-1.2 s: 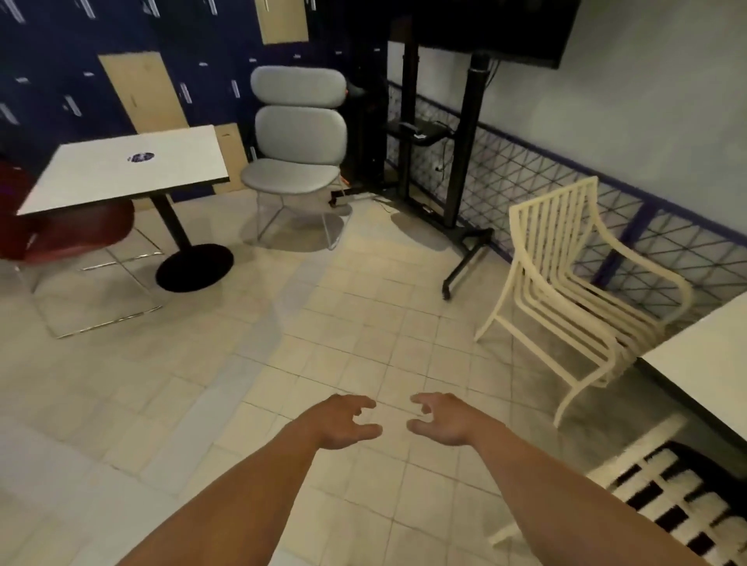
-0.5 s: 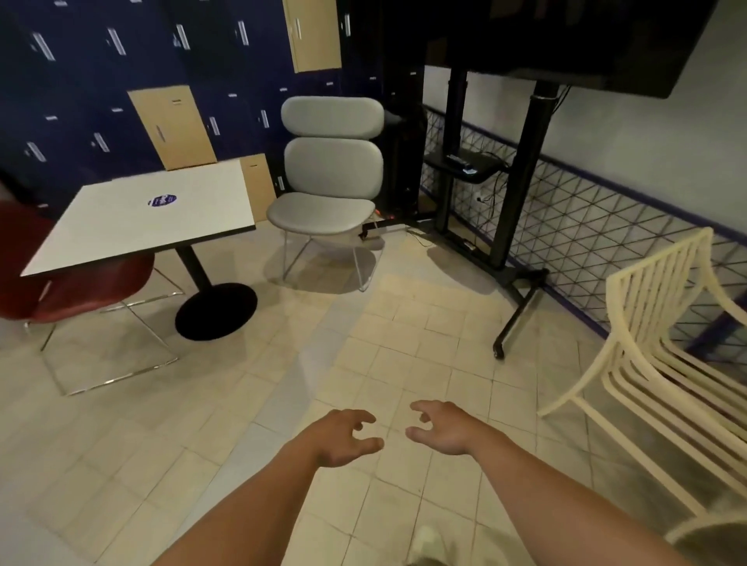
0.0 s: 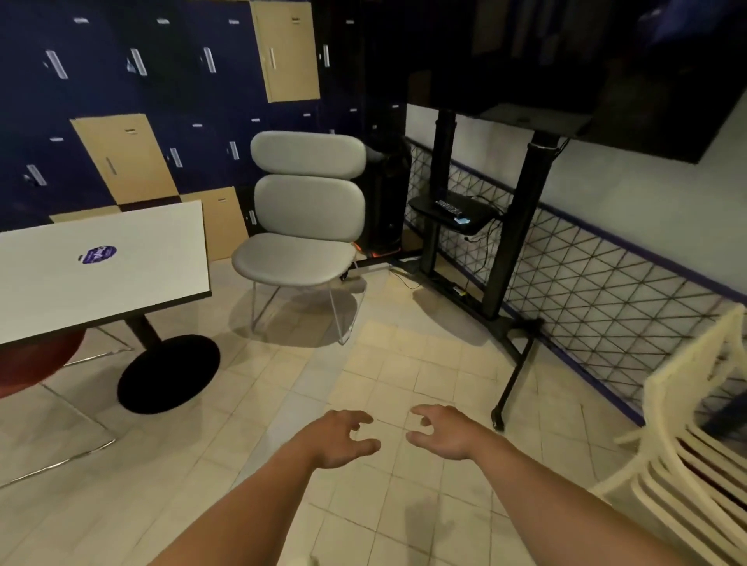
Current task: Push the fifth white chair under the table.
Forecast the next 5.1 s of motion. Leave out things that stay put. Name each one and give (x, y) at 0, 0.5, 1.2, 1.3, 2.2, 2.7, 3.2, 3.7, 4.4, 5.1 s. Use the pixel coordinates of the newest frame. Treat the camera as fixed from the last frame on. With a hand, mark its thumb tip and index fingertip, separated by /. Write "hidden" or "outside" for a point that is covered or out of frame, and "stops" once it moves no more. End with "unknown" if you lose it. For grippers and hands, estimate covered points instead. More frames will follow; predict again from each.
white slatted plastic armchair: (694, 455) (694, 455) (694, 455) (694, 455) (738, 472) (723, 482) (722, 485) (746, 495) outside outside
left hand: (381, 442)/(372, 419) (414, 325)/(418, 319) (552, 294)/(561, 296) (568, 293)/(579, 297) (700, 321)/(737, 332) (709, 331)/(720, 355) (714, 326)/(721, 356) (741, 338)/outside outside outside
right hand: (404, 434)/(413, 407) (434, 337)/(452, 333) (561, 304)/(583, 315) (575, 304)/(597, 316) (685, 335)/(719, 349) (667, 357)/(702, 364) (671, 355)/(693, 366) (699, 370)/(720, 380) (740, 385)/outside (741, 391)/outside

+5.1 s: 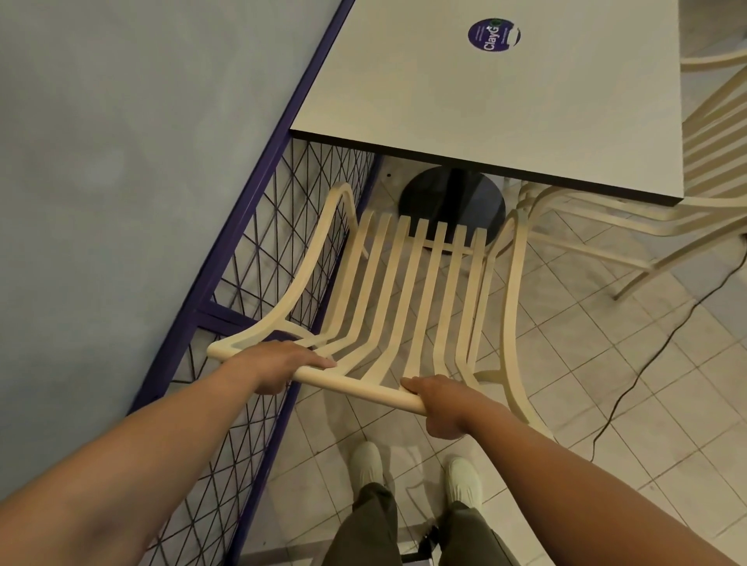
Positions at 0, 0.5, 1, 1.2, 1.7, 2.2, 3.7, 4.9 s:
white slatted plastic armchair: (391, 303) (396, 293) (396, 294) (395, 295) (394, 300) (399, 289) (400, 285) (447, 292)
left hand: (279, 375)/(339, 357) (287, 357)/(344, 342) (290, 360)/(343, 344) (286, 360)/(343, 345) (283, 370)/(342, 348) (292, 347)/(347, 334) (304, 349)/(350, 329) (425, 301)/(404, 283)
right hand: (429, 420)/(400, 392) (436, 400)/(407, 375) (433, 404)/(404, 377) (432, 404)/(404, 377) (452, 418)/(411, 372) (460, 399)/(415, 355) (456, 389)/(419, 352) (469, 304)/(455, 271)

